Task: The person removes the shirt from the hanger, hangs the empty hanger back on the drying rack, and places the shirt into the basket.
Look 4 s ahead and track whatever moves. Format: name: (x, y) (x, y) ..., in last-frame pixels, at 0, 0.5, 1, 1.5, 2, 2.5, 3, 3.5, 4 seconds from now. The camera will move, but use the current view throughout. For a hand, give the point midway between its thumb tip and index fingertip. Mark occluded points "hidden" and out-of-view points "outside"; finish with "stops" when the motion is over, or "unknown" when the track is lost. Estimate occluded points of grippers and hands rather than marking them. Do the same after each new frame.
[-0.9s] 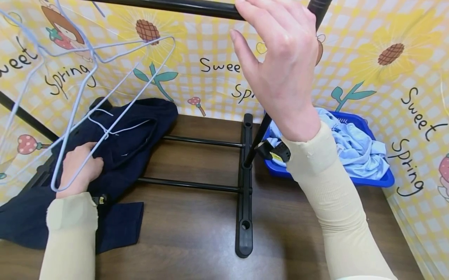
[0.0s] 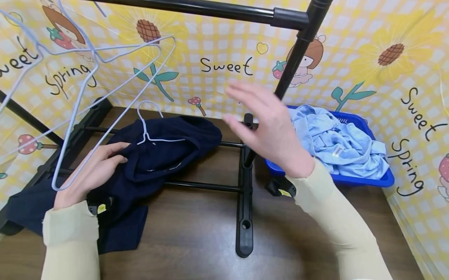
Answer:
navy blue shirt: (140, 167) (157, 175) (177, 187) (209, 197) (212, 196) (212, 196) (212, 197) (212, 194) (213, 193)
light blue wire hanger: (147, 145) (160, 157) (180, 162) (225, 168) (226, 168) (227, 166) (226, 163) stops
left hand: (125, 150) (133, 158) (149, 160) (199, 163) (208, 163) (208, 163) (206, 159) (205, 158) (204, 155)
right hand: (217, 106) (211, 155) (245, 184) (291, 205) (281, 197) (268, 183) (263, 184) (266, 183) (267, 175)

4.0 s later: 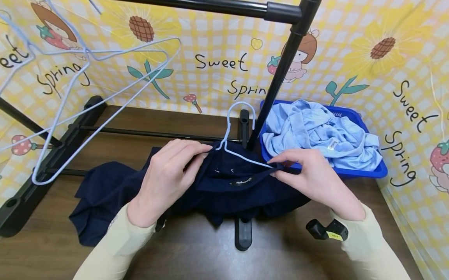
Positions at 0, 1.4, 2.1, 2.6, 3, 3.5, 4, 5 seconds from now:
navy blue shirt: (210, 189) (211, 188) (213, 189) (210, 189) (210, 184) (211, 180) (211, 178) (211, 183)
light blue wire hanger: (224, 156) (222, 152) (236, 156) (245, 159) (257, 153) (262, 149) (266, 146) (263, 145)
left hand: (201, 151) (189, 152) (202, 155) (201, 160) (182, 158) (169, 157) (162, 153) (166, 143)
right hand: (264, 169) (265, 162) (251, 160) (248, 159) (260, 154) (267, 150) (270, 148) (271, 144)

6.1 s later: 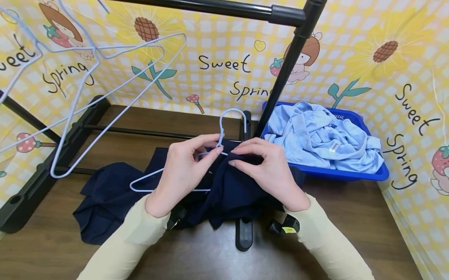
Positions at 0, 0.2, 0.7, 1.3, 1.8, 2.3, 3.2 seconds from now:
navy blue shirt: (214, 191) (214, 190) (211, 190) (207, 189) (207, 188) (207, 190) (203, 188)
light blue wire hanger: (216, 166) (214, 165) (209, 163) (185, 160) (164, 157) (147, 146) (125, 143)
left hand: (215, 144) (213, 142) (206, 140) (182, 135) (159, 132) (137, 124) (110, 118)
right hand: (224, 157) (227, 157) (235, 159) (244, 162) (251, 163) (252, 164) (251, 40)

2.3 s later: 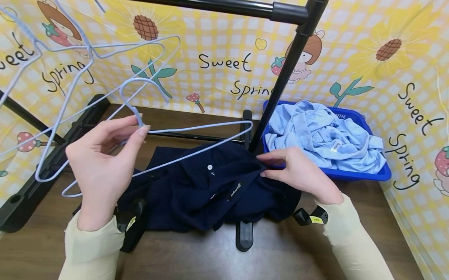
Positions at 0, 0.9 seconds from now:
light blue wire hanger: (146, 146) (124, 144)
left hand: (136, 125) (108, 118)
right hand: (252, 164) (252, 39)

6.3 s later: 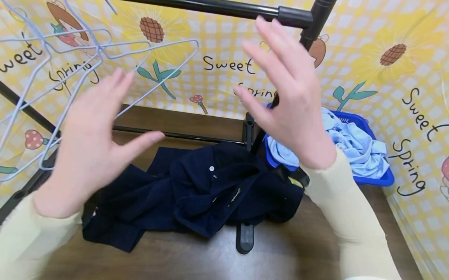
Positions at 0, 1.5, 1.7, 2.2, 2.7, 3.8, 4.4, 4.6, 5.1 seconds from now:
navy blue shirt: (203, 191) (208, 178) (208, 175) (203, 180) (215, 177) (219, 177) (251, 156) (301, 138) (398, 91)
left hand: (142, 106) (196, 180) (193, 173) (170, 188) (197, 179) (201, 179) (227, 164) (266, 154) (349, 111)
right hand: (231, 68) (222, 186) (227, 182) (221, 186) (226, 188) (226, 184) (261, 172) unknown

